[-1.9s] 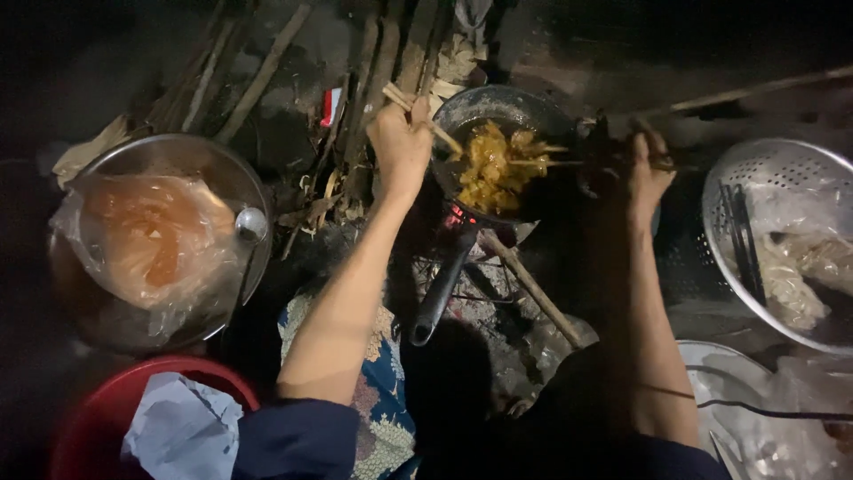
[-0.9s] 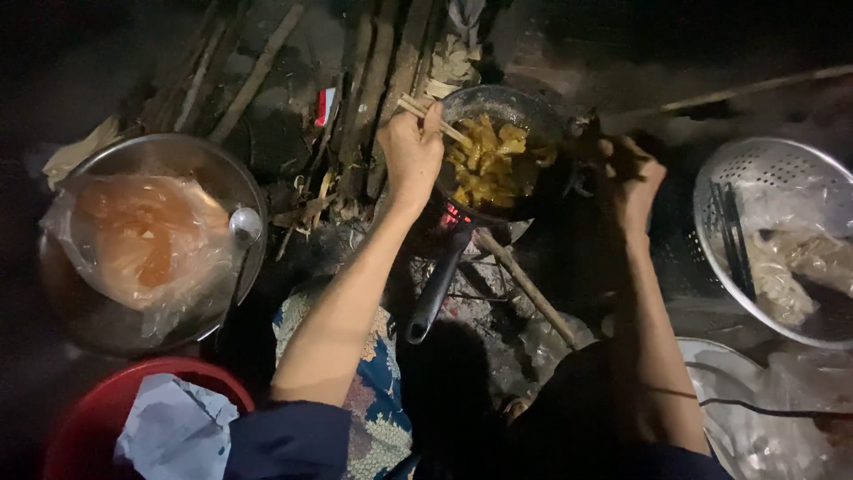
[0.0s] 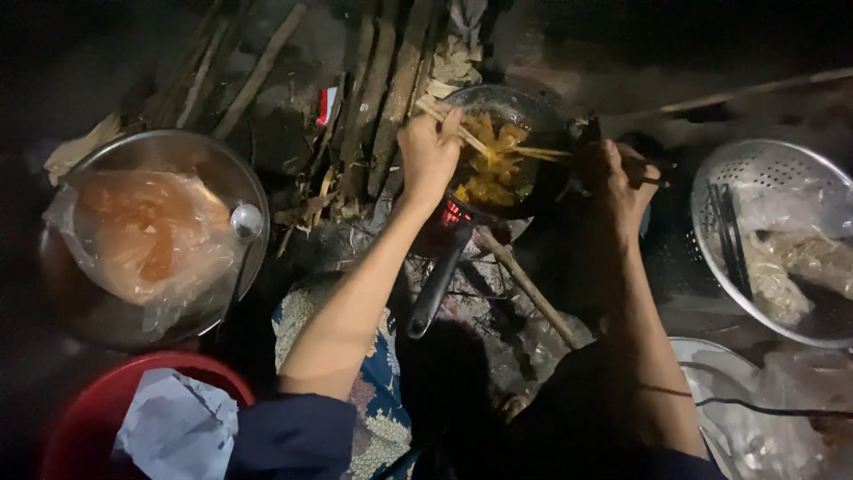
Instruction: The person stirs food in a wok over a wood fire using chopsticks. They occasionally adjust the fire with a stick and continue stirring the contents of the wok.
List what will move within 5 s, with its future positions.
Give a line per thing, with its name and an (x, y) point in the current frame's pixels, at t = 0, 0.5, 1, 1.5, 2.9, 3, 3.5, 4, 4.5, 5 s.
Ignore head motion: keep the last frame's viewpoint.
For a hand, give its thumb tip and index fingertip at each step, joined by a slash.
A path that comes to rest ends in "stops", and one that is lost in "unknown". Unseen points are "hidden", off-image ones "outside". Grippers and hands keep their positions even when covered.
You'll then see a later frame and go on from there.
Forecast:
short pair of light wooden chopsticks: (450, 125) (439, 128) (442, 137) (434, 130) (432, 111) (433, 114) (434, 125) (433, 127) (482, 155) (511, 166)
long pair of wooden chopsticks: (586, 160) (586, 169) (581, 181) (603, 173) (584, 147) (578, 142) (543, 162) (595, 176) (564, 164) (563, 171)
yellow fried food pieces: (492, 160) (495, 161) (487, 160) (484, 157) (485, 145) (485, 144) (482, 153) (485, 158) (510, 172) (510, 172)
left hand: (460, 112)/(463, 129) (439, 111)/(439, 140) (445, 122)/(450, 135) (448, 122)/(450, 147) (439, 98)/(429, 136) (438, 100)/(430, 136) (434, 109)/(439, 120) (442, 109)/(426, 144) (506, 154)/(509, 148) (524, 171)/(541, 141)
right hand: (600, 141)/(597, 154) (589, 144)/(591, 156) (598, 156)/(596, 174) (616, 144)/(625, 152) (623, 133)/(607, 140) (617, 131)/(603, 135) (585, 132)/(564, 153) (635, 139)/(626, 156) (545, 153)/(552, 172) (540, 153)/(538, 160)

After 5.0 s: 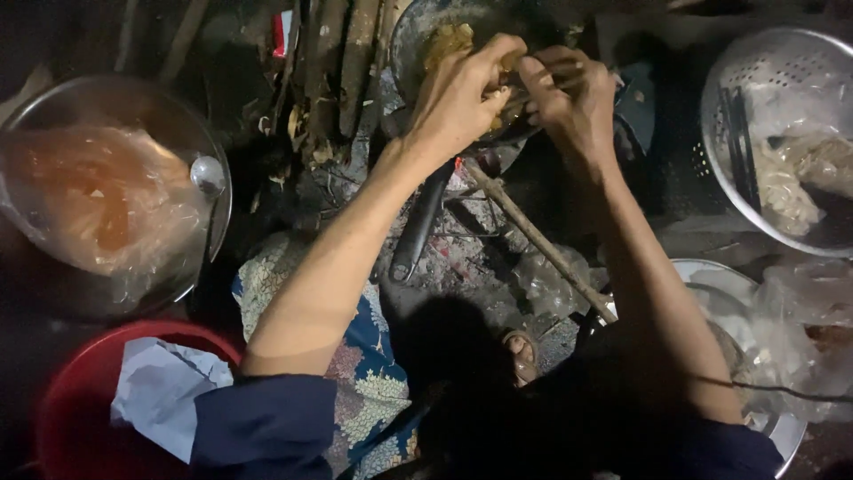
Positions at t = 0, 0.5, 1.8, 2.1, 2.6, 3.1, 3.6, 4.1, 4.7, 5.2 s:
short pair of light wooden chopsticks: (490, 85) (489, 89) (405, 90) (406, 82) (473, 75) (489, 90) (466, 64) (459, 65) stops
long pair of wooden chopsticks: (549, 84) (538, 80) (517, 92) (533, 93) (542, 103) (506, 55) (479, 63) (471, 66) stops
long firewood stick: (540, 241) (540, 241) (540, 241) (540, 241) (540, 241) (540, 241) (540, 241) (540, 244) (529, 230) (523, 227)
yellow fried food pieces: (460, 56) (460, 56) (418, 95) (443, 91) (479, 75) stops
left hand: (506, 91)/(523, 50) (503, 93)/(525, 41) (406, 95)/(412, 79) (407, 73)/(406, 66) (475, 91)/(492, 83) (493, 92)/(489, 98) (487, 67)/(483, 68) (479, 69)/(475, 67) (480, 72)/(469, 55) (480, 73)/(464, 54)
right hand: (521, 64)/(520, 74) (512, 59)/(511, 64) (525, 51)/(536, 76) (551, 48)/(536, 59) (544, 62)/(534, 95) (508, 55)/(528, 89) (605, 147)/(600, 147) (522, 232)/(546, 225) (517, 222)/(534, 219) (509, 212)/(528, 214)

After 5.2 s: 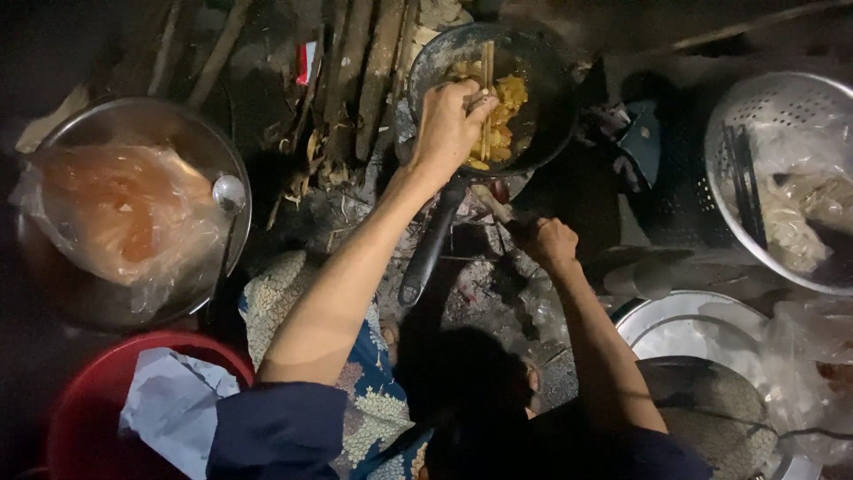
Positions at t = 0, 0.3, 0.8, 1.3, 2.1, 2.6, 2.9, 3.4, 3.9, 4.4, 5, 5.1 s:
short pair of light wooden chopsticks: (477, 99) (475, 99) (485, 97) (483, 94) (435, 78) (425, 83) (427, 79) (444, 90) (431, 89) (455, 75) (443, 66) (434, 64)
long pair of wooden chopsticks: (486, 101) (484, 101) (495, 91) (520, 89) (520, 134) (547, 141) (594, 100) (577, 126) (629, 117) (595, 116) (605, 127) (613, 149)
yellow fried food pieces: (498, 115) (498, 115) (498, 115) (498, 115) (493, 97) (486, 97) (488, 100) (493, 99) (490, 102) (497, 103) stops
left hand: (495, 103)/(481, 85) (492, 104)/(482, 88) (500, 102)/(499, 101) (514, 108)/(509, 83) (446, 66)/(449, 81) (443, 81)/(441, 86) (437, 74)/(440, 76) (448, 81)/(455, 86) (435, 76)/(439, 96) (453, 59)/(462, 72) (443, 51)/(448, 64) (435, 46)/(442, 61)
right hand: (519, 235)/(538, 237) (523, 242)/(541, 234) (552, 142)/(572, 112) (483, 116)/(500, 92) (508, 127)/(510, 125) (540, 136)/(539, 129) (587, 85)/(593, 115) (606, 100)/(604, 112) (645, 91)/(657, 95) (648, 77)/(639, 87) (646, 90)/(633, 123) (643, 106)/(619, 133)

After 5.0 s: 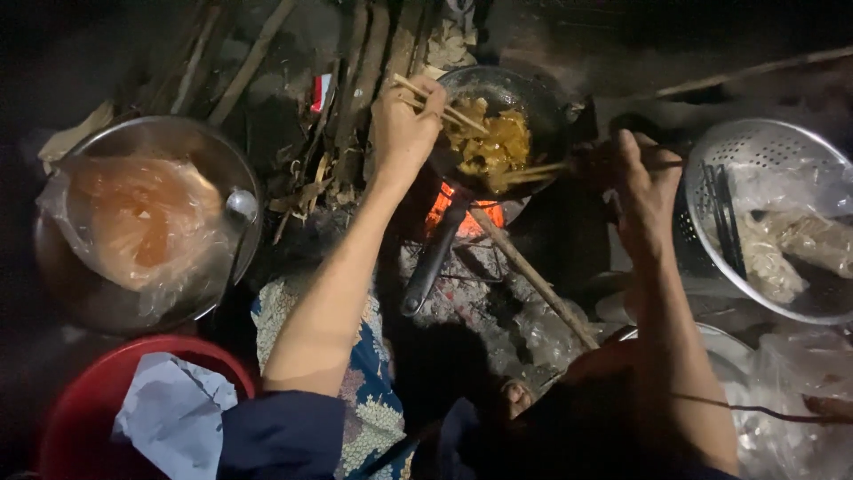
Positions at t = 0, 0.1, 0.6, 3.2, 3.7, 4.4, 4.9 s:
short pair of light wooden chopsticks: (441, 105) (434, 103) (426, 97) stops
long pair of wooden chopsticks: (586, 165) (594, 185) (512, 253) (497, 268) (528, 231) (506, 241) (504, 240)
left hand: (442, 92)/(446, 104) (434, 88)/(441, 101) (426, 83)/(430, 97) stops
right hand: (622, 134)/(612, 163) (618, 148)/(599, 171) (495, 258)/(496, 253) (459, 273)/(478, 277) (539, 230)/(545, 238) (489, 239)/(488, 233) (492, 237)/(486, 230)

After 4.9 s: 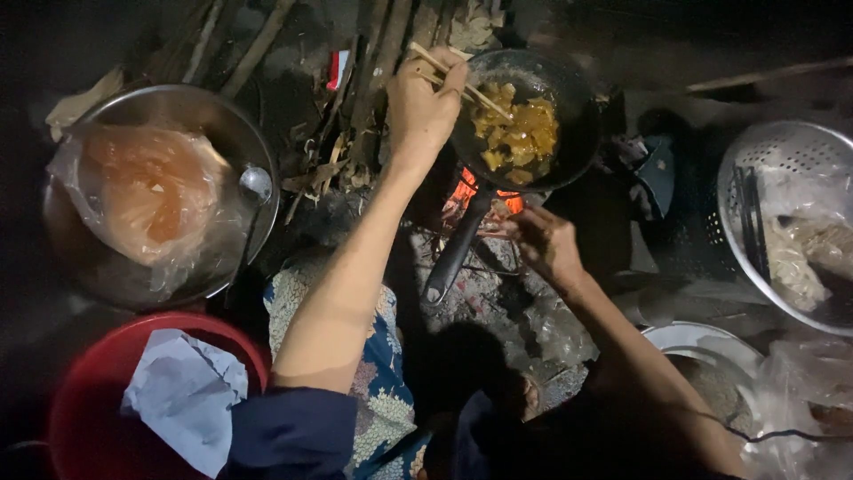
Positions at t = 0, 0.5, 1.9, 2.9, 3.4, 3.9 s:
short pair of light wooden chopsticks: (460, 81) (467, 79) (468, 106) (453, 78) (447, 91) (447, 78)
long pair of wooden chopsticks: (526, 232) (693, 151) (575, 141) (613, 130) (596, 151) (599, 139)
left hand: (463, 67)/(466, 78) (467, 67)/(470, 75) (485, 94)/(484, 104) (457, 65)/(458, 76) (451, 83)/(452, 86) (459, 66)/(459, 75)
right hand: (514, 228)/(508, 220) (696, 163)/(712, 155) (599, 118)/(587, 129) (704, 149)/(707, 157) (631, 136)/(627, 147) (665, 142)/(645, 135)

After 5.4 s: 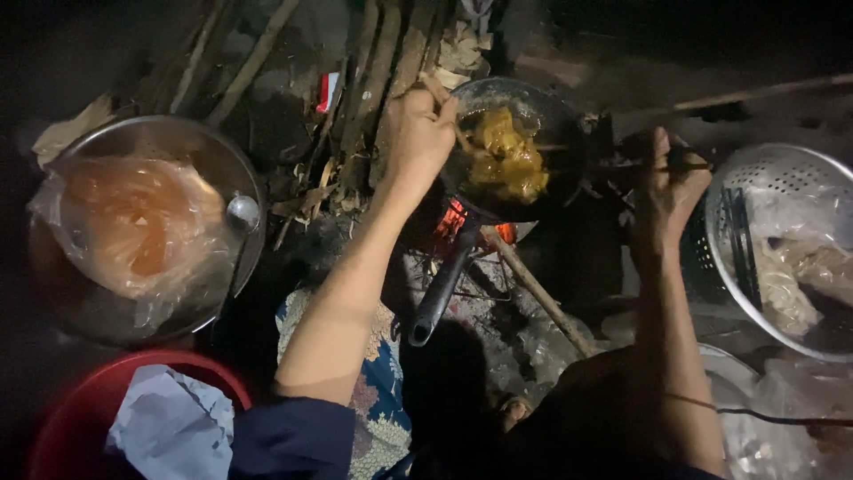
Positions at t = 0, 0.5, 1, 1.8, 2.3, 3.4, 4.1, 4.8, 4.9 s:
short pair of light wooden chopsticks: (448, 116) (468, 138) (458, 134) (444, 120) (438, 107) (436, 110) (447, 108) (455, 126) (459, 129)
long pair of wooden chopsticks: (616, 160) (586, 182) (611, 173) (574, 175) (583, 164) (607, 161) (568, 163) (578, 173) (576, 176)
left hand: (454, 106)/(456, 120) (474, 124)/(475, 141) (465, 135)/(467, 134) (449, 110)/(449, 126) (439, 90)/(441, 106) (440, 98)/(445, 112) (450, 95)/(453, 109) (463, 116)/(464, 138) (471, 118)/(468, 143)
right hand: (652, 135)/(637, 164) (619, 145)/(619, 169) (620, 164)/(626, 184) (606, 153)/(605, 156) (630, 173)/(628, 148) (648, 137)/(642, 156) (584, 151)/(570, 163) (612, 154)/(608, 152) (608, 153)/(604, 161)

